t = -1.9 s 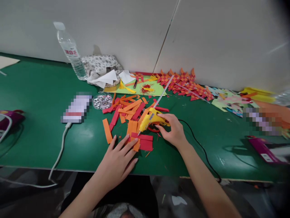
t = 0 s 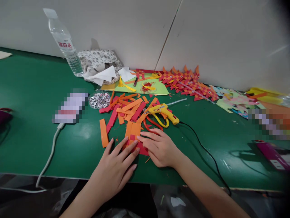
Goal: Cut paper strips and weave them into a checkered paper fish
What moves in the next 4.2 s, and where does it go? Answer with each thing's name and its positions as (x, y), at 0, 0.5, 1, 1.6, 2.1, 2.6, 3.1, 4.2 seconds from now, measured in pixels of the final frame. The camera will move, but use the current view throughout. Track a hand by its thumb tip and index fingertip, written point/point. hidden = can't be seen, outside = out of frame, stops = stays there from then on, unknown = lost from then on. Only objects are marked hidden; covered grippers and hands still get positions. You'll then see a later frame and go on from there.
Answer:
left hand: (135, 166)/(141, 151) (136, 166)/(141, 152) (135, 165)/(141, 151) (135, 165)/(141, 151) (135, 165)/(141, 151) (135, 166)/(141, 152) (137, 165)/(142, 150) (126, 126)/(127, 127)
right hand: (148, 149)/(138, 143) (147, 146)/(138, 140) (151, 129)/(140, 124) (157, 129)/(148, 129) (143, 128)/(144, 127) (202, 102)/(200, 106) (161, 113)/(166, 107) (137, 146)/(136, 137)

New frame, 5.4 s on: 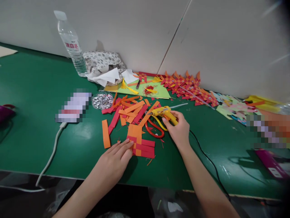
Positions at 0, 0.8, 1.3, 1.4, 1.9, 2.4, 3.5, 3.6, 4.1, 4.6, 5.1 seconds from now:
yellow hot glue gun: (165, 113) (146, 119) (146, 119) (146, 119) (146, 119) (148, 118) (155, 111) (155, 115) stops
red and orange woven paper piece: (138, 144) (137, 144) (137, 144) (137, 144) (137, 144) (138, 144) (137, 144) (137, 144) (134, 140) stops
left hand: (126, 155)/(131, 154) (127, 155)/(131, 154) (126, 154)/(131, 154) (126, 154)/(131, 154) (125, 154)/(131, 154) (126, 154)/(131, 154) (129, 148)/(130, 149) (129, 144)/(130, 145) (124, 133)/(126, 126) (124, 145)/(129, 137) (122, 140)/(130, 134)
right hand: (164, 119)/(170, 112) (153, 125)/(154, 120) (155, 125)/(154, 122) (156, 125)/(155, 122) (159, 125)/(157, 127) (155, 127)/(158, 129) (154, 122)/(162, 119) (154, 123)/(162, 118) (136, 152)/(131, 149) stops

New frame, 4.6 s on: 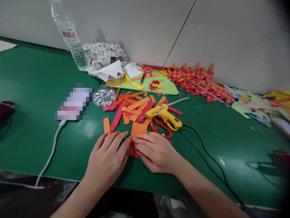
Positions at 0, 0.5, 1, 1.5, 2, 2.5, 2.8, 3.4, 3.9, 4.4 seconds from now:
red and orange woven paper piece: (137, 140) (138, 140) (137, 142) (134, 148) (134, 148) (134, 148) (133, 149) (133, 149) (133, 145) (133, 144)
left hand: (128, 147)/(133, 138) (125, 141)/(134, 134) (126, 143)/(126, 138) (126, 134)/(127, 127) (133, 129)/(129, 128) (119, 99)/(116, 101) (107, 88)/(105, 81) (132, 126)/(130, 127) (123, 124)/(128, 116) (141, 158)/(140, 148)
right hand: (140, 153)/(134, 148) (140, 153)/(135, 149) (140, 154)/(137, 149) (140, 160)/(136, 159) (141, 161)/(136, 159) (141, 161)/(137, 160) (141, 161)/(138, 159) (141, 160)/(137, 159) (143, 146)/(141, 141) (164, 120)/(172, 113)

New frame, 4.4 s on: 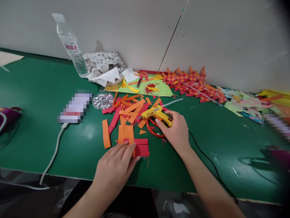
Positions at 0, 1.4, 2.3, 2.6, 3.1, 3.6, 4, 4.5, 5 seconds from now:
yellow hot glue gun: (158, 113) (151, 124) (150, 125) (148, 125) (150, 124) (152, 123) (163, 115) (166, 114) (167, 113)
left hand: (137, 156)/(136, 147) (127, 146)/(126, 137) (127, 145)/(126, 138) (127, 145)/(126, 138) (131, 159)/(131, 145) (137, 166)/(135, 149) stops
right hand: (158, 120)/(166, 114) (157, 130)/(162, 127) (164, 131)/(163, 133) (162, 132)/(162, 133) (159, 131)/(162, 131) (159, 131)/(162, 126) (166, 124)/(173, 118) (163, 126)/(163, 123) (149, 157)/(140, 154)

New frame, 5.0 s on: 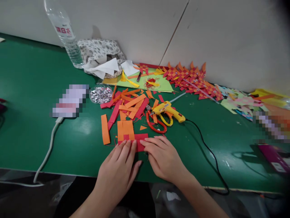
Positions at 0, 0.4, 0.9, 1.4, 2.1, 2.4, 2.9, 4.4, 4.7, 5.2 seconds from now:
red and orange woven paper piece: (129, 139) (130, 139) (130, 139) (131, 139) (131, 137) (132, 141) (132, 137) (135, 141) (133, 143) (130, 143)
left hand: (139, 160)/(136, 143) (139, 161)/(139, 145) (139, 161)/(139, 145) (138, 160)/(138, 143) (127, 149)/(136, 143) (126, 143)/(131, 135) (120, 145)/(134, 141) (135, 143)/(126, 122) (135, 143)/(125, 124) (131, 143)/(123, 124)
right hand: (150, 152)/(141, 150) (147, 138)/(139, 132) (148, 139)/(145, 144) (173, 130)/(176, 131) (158, 134)/(161, 137) (160, 137)/(157, 133) (150, 155)/(150, 154) (145, 139)/(150, 128) (160, 130)/(162, 127) (180, 125)/(181, 121)

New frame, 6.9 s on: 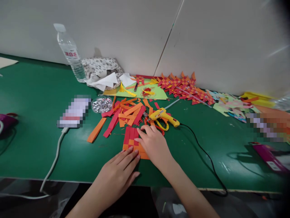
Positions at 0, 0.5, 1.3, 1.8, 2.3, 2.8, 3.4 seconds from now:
yellow hot glue gun: (163, 115) (163, 115) (169, 111) (157, 117) (153, 122) stops
left hand: (137, 170)/(141, 157) (127, 152)/(133, 144) (129, 154)/(135, 148) (126, 156)/(136, 148) (126, 156)/(136, 148) stops
right hand: (137, 139)/(137, 130) (140, 152)/(136, 152) (169, 120)/(174, 113) (162, 124)/(166, 116) (160, 127)/(160, 120) stops

